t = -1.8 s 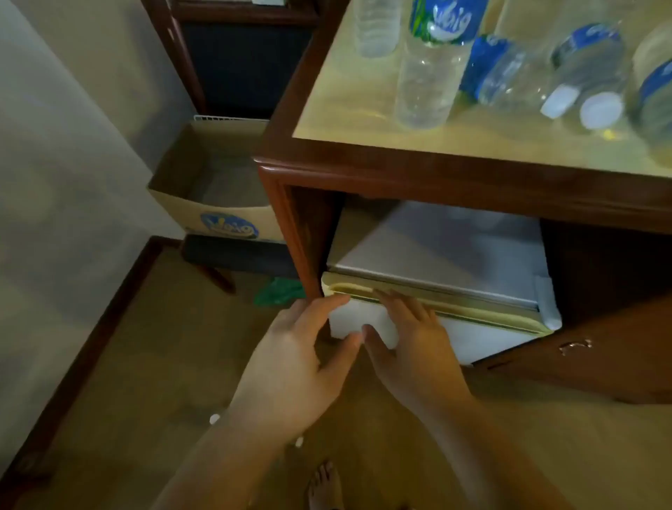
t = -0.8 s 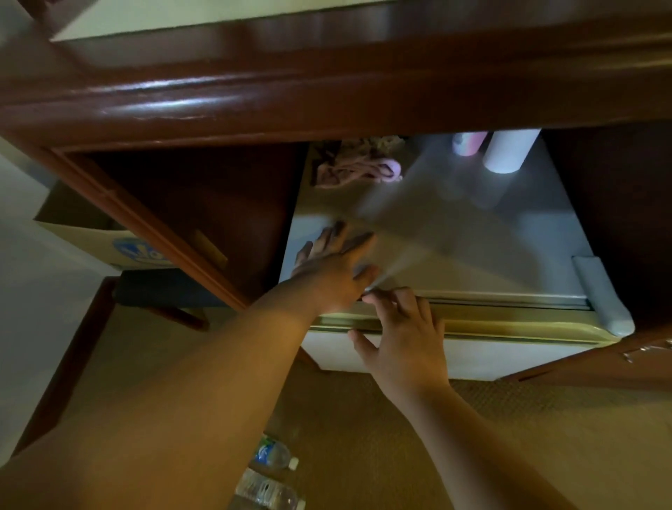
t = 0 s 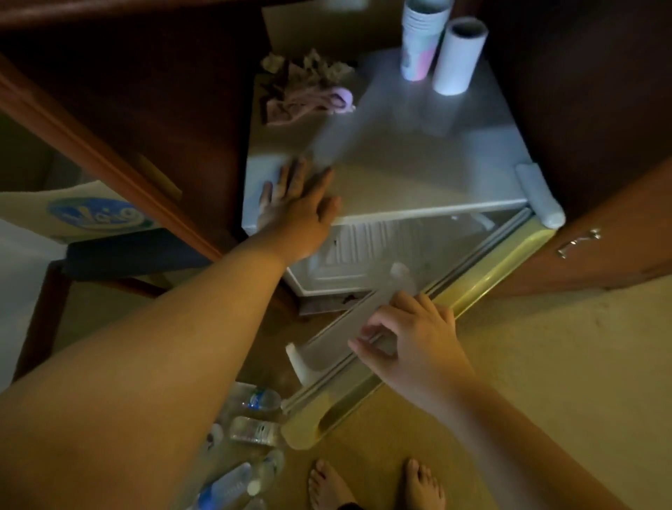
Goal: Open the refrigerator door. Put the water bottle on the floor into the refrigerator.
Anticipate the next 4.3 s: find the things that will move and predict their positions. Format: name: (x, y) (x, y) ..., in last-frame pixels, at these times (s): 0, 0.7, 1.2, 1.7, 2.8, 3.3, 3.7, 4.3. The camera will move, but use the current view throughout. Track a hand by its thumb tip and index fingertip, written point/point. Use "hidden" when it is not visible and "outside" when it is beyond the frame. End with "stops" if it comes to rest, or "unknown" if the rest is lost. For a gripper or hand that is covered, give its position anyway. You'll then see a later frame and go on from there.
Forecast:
white mini refrigerator door: (415, 321) (508, 401) (576, 392) (463, 318) stops
clear water bottle with white label: (255, 431) (255, 431) (255, 431) (255, 431) (255, 431) (255, 431) (259, 436) (266, 445)
left hand: (331, 199)/(326, 167) (348, 239)/(322, 200) (356, 248)/(325, 203) (348, 247)/(323, 204) (179, 497)/(169, 492) (253, 484)/(232, 477) (257, 471)/(248, 475) (249, 485)/(238, 482)
right hand: (352, 342)/(365, 335) (529, 413)/(574, 360) (641, 421)/(652, 354) (598, 375)/(647, 317) (233, 467)/(216, 429) (271, 465)/(266, 446) (284, 447)/(285, 428) (275, 440)/(277, 432)

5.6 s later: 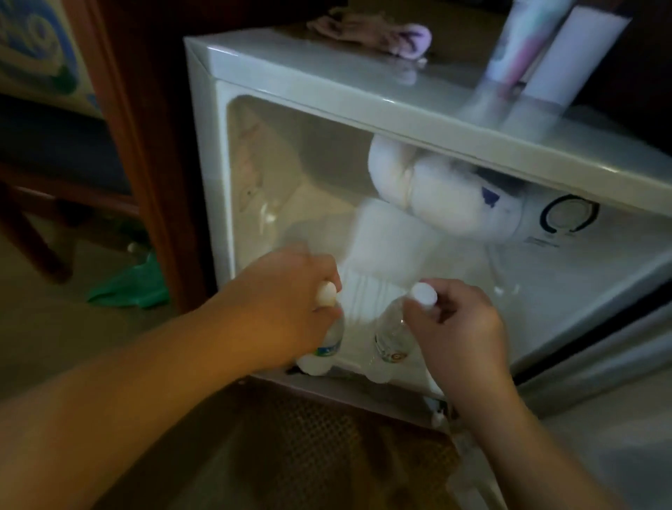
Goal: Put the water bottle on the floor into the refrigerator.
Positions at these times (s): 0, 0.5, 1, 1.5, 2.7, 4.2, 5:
clear water bottle with white label: (398, 328) (421, 280) (439, 271) (456, 263) (466, 274) stops
water bottle with green and blue label: (327, 331) (345, 295) (343, 296) (363, 290) (419, 269) (428, 265) (428, 265)
left hand: (347, 300)/(346, 283) (357, 260)/(356, 244) (357, 260)/(359, 243) (376, 253)/(370, 231) (431, 253)/(419, 234) (425, 282)/(407, 242) outside
right hand: (408, 303)/(417, 290) (441, 250)/(452, 245) (442, 245)/(461, 242) (445, 269)/(485, 252) (427, 329)/(464, 300) (422, 321)/(460, 296) (79, 411)/(91, 358)

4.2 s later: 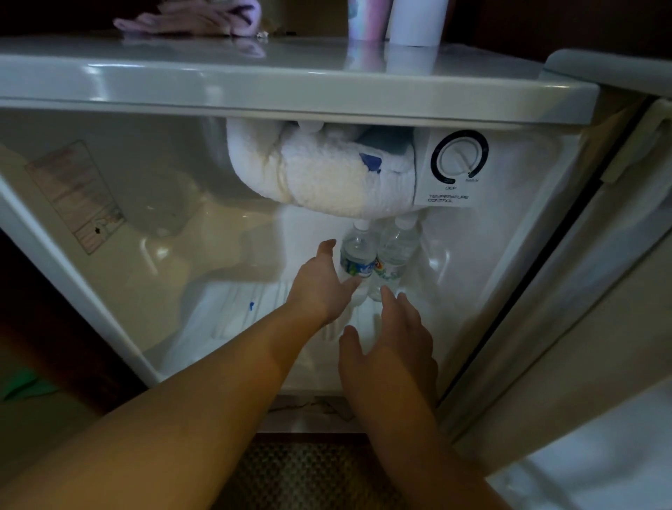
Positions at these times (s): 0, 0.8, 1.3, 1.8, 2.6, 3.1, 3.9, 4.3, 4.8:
water bottle with blue, green-edged label: hidden outside outside outside outside outside (203, 359) (287, 296) (299, 269)
water bottle with blue OK label: hidden outside outside outside outside outside (106, 384) (152, 351) (184, 354)
left hand: (360, 275)/(332, 237) outside outside outside outside outside (93, 331)/(77, 314) (153, 288)/(145, 270) (183, 294)/(177, 280)
right hand: (348, 322)/(386, 281) outside outside outside outside outside (227, 306)/(243, 291) (296, 247)/(311, 239) (308, 225)/(329, 222)

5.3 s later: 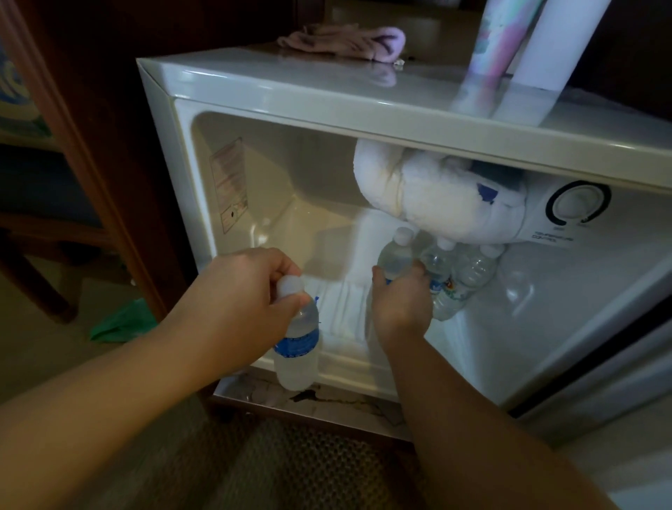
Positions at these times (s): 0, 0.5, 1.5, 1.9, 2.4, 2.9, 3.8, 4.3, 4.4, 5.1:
water bottle with blue OK label: (296, 336) (309, 336) (364, 266) (373, 261) (352, 258) (334, 297) (337, 308) (351, 277) (356, 276) (370, 267)
left hand: (307, 288)/(303, 273) (319, 288)/(313, 276) (366, 224)/(362, 216) (382, 226)/(369, 211) (345, 264)/(343, 212) (328, 275)/(308, 274) (291, 306)/(301, 282) (337, 240)/(337, 222) (346, 235)/(346, 216) (381, 254)/(368, 213)
right hand: (380, 266)/(414, 264) (376, 275)/(395, 277) (397, 332)/(421, 304) (391, 330)/(419, 295) (367, 331)/(393, 292) (349, 326)/(376, 288) (371, 341)/(393, 300) (363, 353)/(387, 326) (361, 357)/(383, 331) (364, 370)/(382, 339)

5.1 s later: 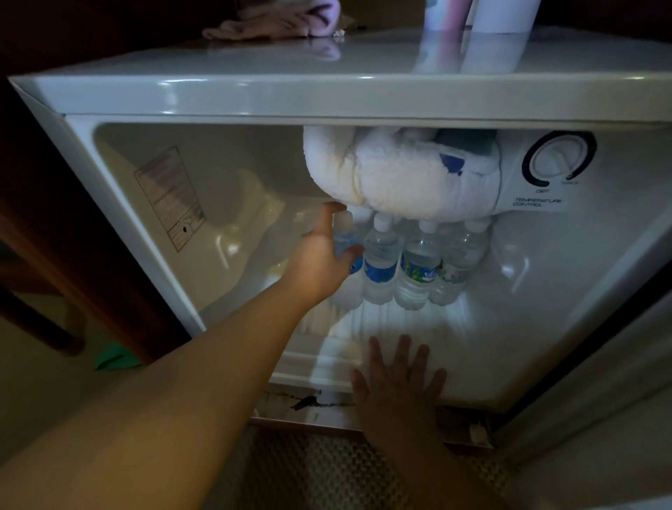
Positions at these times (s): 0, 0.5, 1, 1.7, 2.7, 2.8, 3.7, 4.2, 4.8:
water bottle with blue OK label: (351, 261) (351, 246) (344, 245) stops
small water bottle with dark label: hidden hidden hidden outside outside outside outside outside (245, 383)
water bottle with green and blue label: hidden hidden hidden hidden hidden hidden outside outside (89, 495)
left hand: (361, 246)/(340, 204) (366, 236)/(346, 204) (356, 250)/(318, 218) outside unknown
right hand: (359, 371)/(378, 334) (356, 370)/(377, 335) (356, 371)/(376, 336) (109, 477)/(119, 423) outside outside outside outside (255, 315)/(260, 285)

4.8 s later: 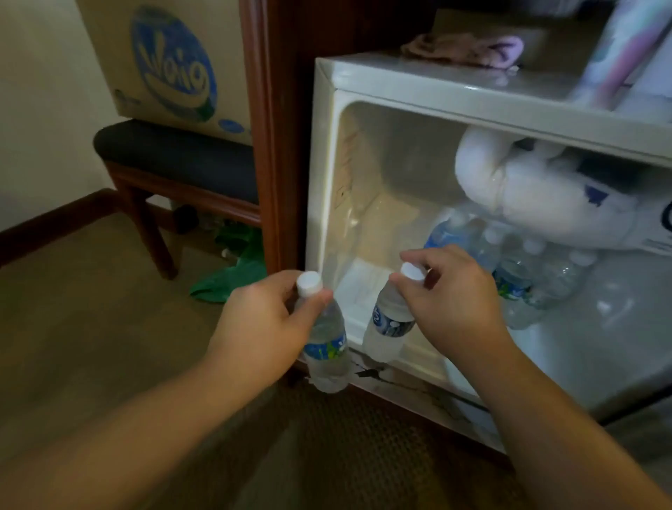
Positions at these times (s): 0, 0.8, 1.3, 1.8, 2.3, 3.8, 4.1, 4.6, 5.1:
small water bottle with dark label: (392, 315) (393, 255) (395, 252) (398, 247) (400, 249) (418, 247) stops
water bottle with green and blue label: (323, 339) (344, 302) (352, 305) (343, 309) (358, 300) (393, 213) (392, 218) (391, 227) (390, 228)
left hand: (325, 291)/(320, 286) (351, 270)/(349, 254) (355, 278)/(352, 259) (343, 281)/(342, 265) (359, 266)/(355, 252) (397, 207)/(388, 206) (387, 225)/(378, 204) (413, 250)/(393, 266) (405, 262)/(395, 273)
right hand: (395, 272)/(400, 251) (395, 226)/(393, 218) (380, 263)/(403, 258) (390, 269)/(400, 259) (382, 260)/(411, 263) (412, 269)/(453, 262) (423, 265)/(458, 257) (431, 284)/(462, 260) (428, 296)/(442, 273)

